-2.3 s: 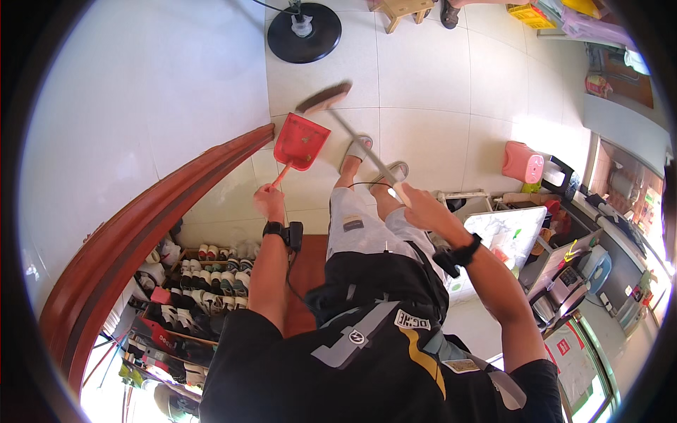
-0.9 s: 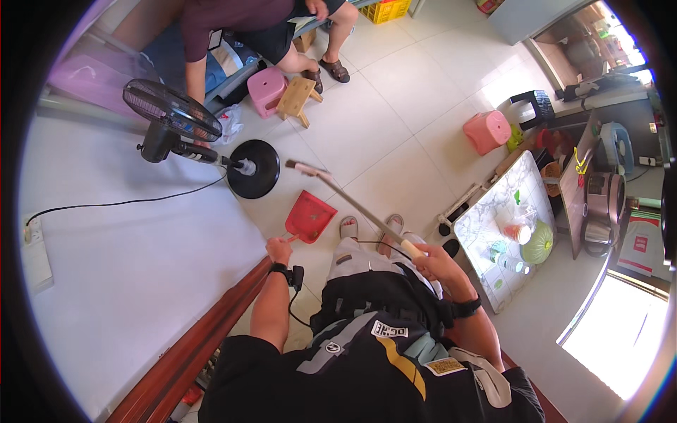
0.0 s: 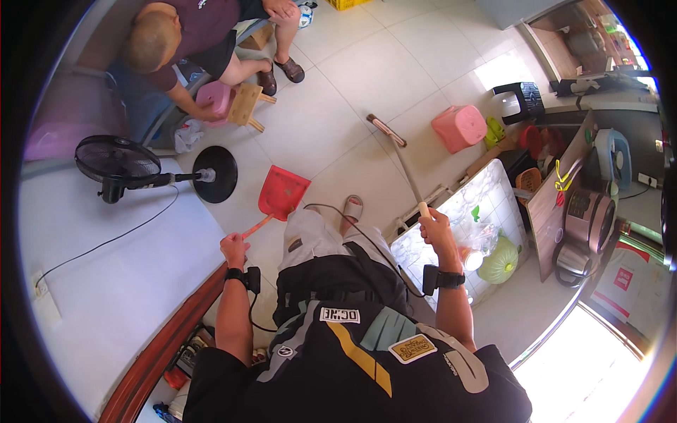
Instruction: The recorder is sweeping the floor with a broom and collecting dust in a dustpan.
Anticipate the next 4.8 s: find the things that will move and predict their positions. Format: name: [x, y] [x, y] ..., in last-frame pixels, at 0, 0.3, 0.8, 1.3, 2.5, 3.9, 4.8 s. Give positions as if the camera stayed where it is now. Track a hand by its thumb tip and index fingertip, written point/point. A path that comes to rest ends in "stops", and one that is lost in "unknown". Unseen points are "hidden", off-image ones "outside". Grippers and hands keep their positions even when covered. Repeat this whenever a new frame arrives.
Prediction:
red long-handled dustpan: [282, 195] [285, 181] [300, 139] [347, 90] [343, 104] [314, 176] [306, 150]
broom with gray handle and pink head: [405, 169] [398, 130] [414, 84] [408, 16] [404, 36] [361, 131] [359, 114]
left hand: [238, 234]/[240, 234] [243, 212]/[246, 213] [269, 165]/[270, 166] [314, 122]/[314, 125] [317, 149]/[317, 150] [307, 217]/[305, 218] [291, 180]/[292, 180]
right hand: [423, 218]/[420, 213] [415, 189]/[414, 180] [436, 134]/[438, 131] [435, 41]/[432, 39] [443, 66]/[435, 61] [438, 118]/[425, 116] [434, 127]/[426, 128]

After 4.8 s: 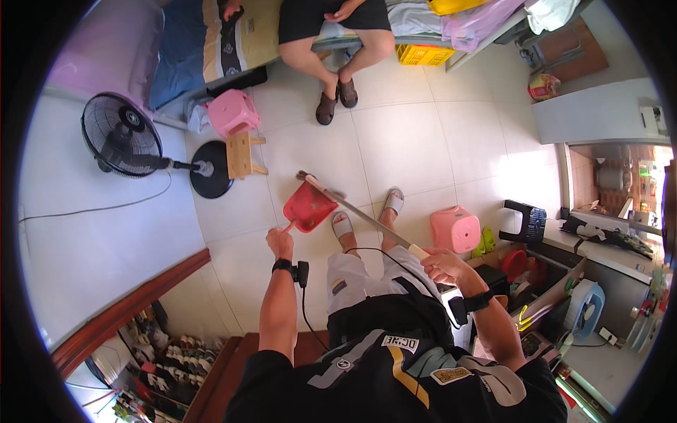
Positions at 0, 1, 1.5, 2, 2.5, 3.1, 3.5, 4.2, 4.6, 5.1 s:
red long-handled dustpan: [307, 209] [357, 191] [374, 182] [387, 166] [411, 145] [452, 127] [469, 128] [452, 138] [440, 159] [438, 171]
broom with gray handle and pink head: [365, 217] [437, 224] [478, 182] [521, 197] [489, 161] [551, 129] [527, 118] [527, 102] [508, 125] [488, 99]
left hand: [282, 231]/[283, 231] [323, 208]/[320, 209] [328, 207]/[325, 204] [349, 184]/[344, 182] [383, 151]/[380, 151] [432, 135]/[428, 136] [459, 146]/[459, 149] [441, 176]/[441, 178] [436, 193]/[436, 194] [440, 212]/[437, 211]
right hand: [424, 263]/[417, 256] [466, 278]/[463, 275] [510, 252]/[504, 244] [523, 244]/[525, 244] [524, 221]/[519, 219] [559, 155]/[559, 154] [547, 150]/[545, 148] [555, 138]/[552, 136] [543, 154]/[541, 153] [530, 122]/[525, 120]

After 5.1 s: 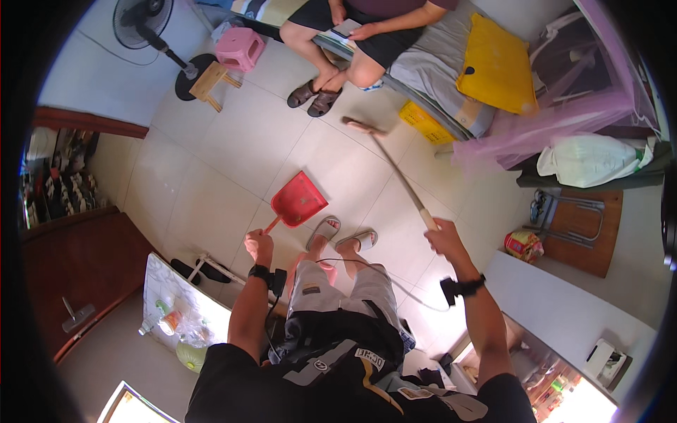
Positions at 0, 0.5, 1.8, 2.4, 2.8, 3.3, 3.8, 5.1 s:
red long-handled dustpan: [297, 201] [286, 207] [316, 205] [330, 218] [376, 234] [438, 268] [445, 258] [477, 306]
broom with gray handle and pink head: [398, 173] [344, 226] [363, 259] [446, 345] [460, 353] [452, 338] [475, 330] [487, 353]
left hand: [264, 233]/[265, 231] [263, 231]/[262, 229] [281, 213]/[280, 213] [281, 209]/[280, 204] [342, 222]/[339, 214] [424, 255]/[421, 255] [428, 243]/[427, 240] [481, 290]/[478, 290]
right hand: [428, 234]/[427, 228] [393, 280]/[390, 274] [389, 335]/[385, 327] [417, 365]/[415, 370] [431, 366]/[430, 368] [424, 368]/[421, 369] [438, 373]/[437, 372] [468, 371]/[468, 369]

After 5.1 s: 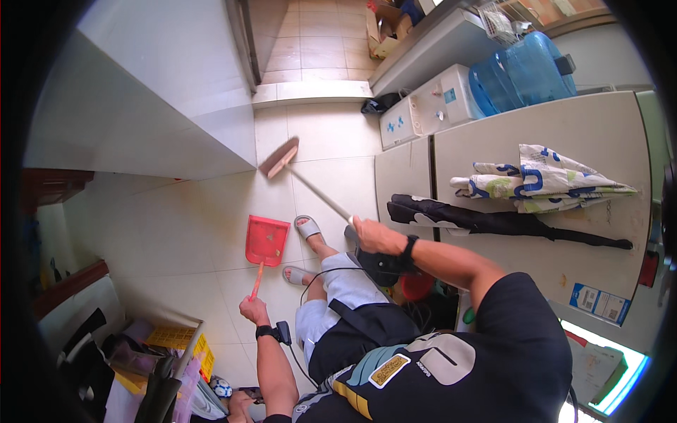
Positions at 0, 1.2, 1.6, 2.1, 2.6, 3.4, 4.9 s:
red long-handled dustpan: [267, 242] [254, 268] [249, 295] [254, 313] [272, 330] [289, 346] [313, 348]
broom with gray handle and pink head: [317, 191] [306, 265] [279, 222] [257, 327] [205, 281] [209, 341] [295, 368]
left hand: [252, 298]/[255, 298] [250, 317]/[245, 315] [261, 345]/[257, 343] [273, 352]/[271, 351] [305, 359]/[306, 356] [325, 366]/[324, 363] [343, 361]/[344, 359]
right hand: [362, 234]/[360, 226] [377, 286]/[375, 282] [347, 248]/[345, 243] [320, 318]/[313, 305] [240, 274]/[240, 267] [228, 322]/[224, 315] [296, 352]/[291, 343]

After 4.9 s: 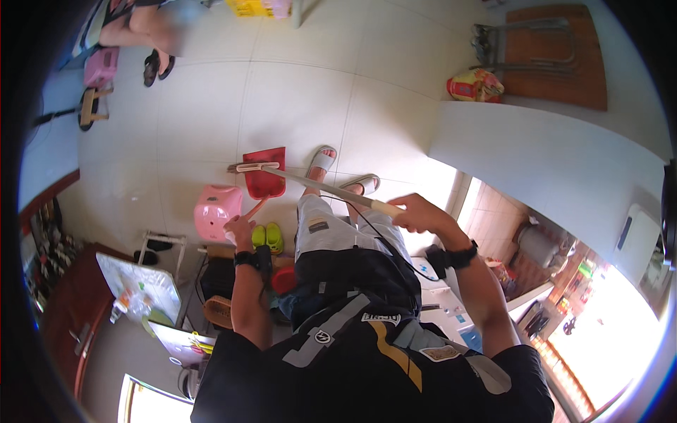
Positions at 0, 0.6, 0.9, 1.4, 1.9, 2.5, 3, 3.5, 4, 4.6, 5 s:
red long-handled dustpan: [264, 178] [313, 123] [318, 122] [318, 121] [314, 129] [343, 142] [409, 182] [427, 196] [403, 168] [356, 143] [330, 153]
broom with gray handle and pink head: [323, 187] [436, 186] [386, 193] [434, 176] [400, 194] [438, 236] [464, 277] [454, 268] [469, 239] [425, 189] [455, 163]
left hand: [244, 216]/[242, 215] [271, 138]/[271, 137] [294, 122]/[286, 124] [258, 147]/[257, 140] [269, 137]/[267, 132] [305, 130]/[301, 133] [386, 156]/[383, 152] [412, 181]/[408, 182] [359, 163]/[358, 160] [309, 159]/[309, 156] [285, 189]/[283, 184]
right hand: [396, 222]/[386, 208] [431, 245]/[435, 248] [393, 264]/[394, 265] [434, 257]/[436, 256] [404, 256]/[404, 259] [425, 301]/[425, 298] [436, 295]/[434, 296] [435, 310]/[433, 311] [454, 291]/[453, 283] [439, 267]/[436, 254] [456, 217]/[455, 212]

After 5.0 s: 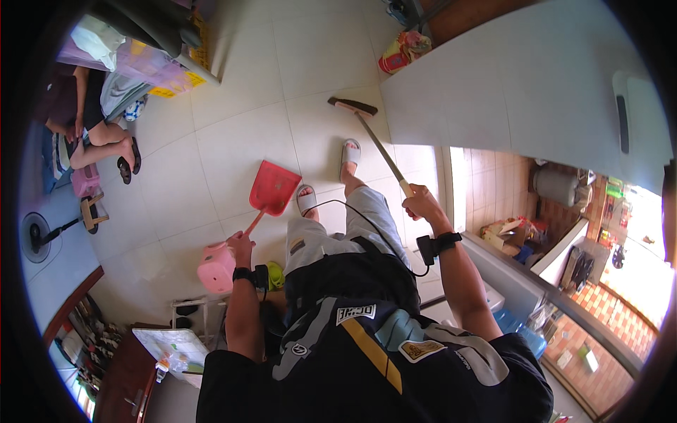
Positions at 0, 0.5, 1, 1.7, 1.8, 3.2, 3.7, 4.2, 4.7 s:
red long-handled dustpan: [273, 189] [282, 167] [287, 132] [260, 170] [258, 176] [252, 264] stops
broom with gray handle and pink head: [381, 148] [379, 53] [342, 60] [339, 65] [341, 64] [264, 250] [260, 139] [261, 239] [225, 186]
left hand: [244, 235]/[243, 231] [249, 212]/[247, 211] [268, 178]/[270, 179] [249, 234]/[250, 230] [250, 237]/[251, 233] [257, 286]/[256, 285] [262, 288]/[259, 286] [261, 288]/[258, 286] [266, 286]/[267, 283]
right hand: [406, 203]/[405, 198] [414, 97]/[415, 94] [388, 98]/[386, 91] [402, 97]/[393, 92] [402, 96]/[394, 92] [311, 226]/[301, 219] [334, 132]/[328, 125] [318, 219]/[313, 212] [295, 172]/[291, 165]

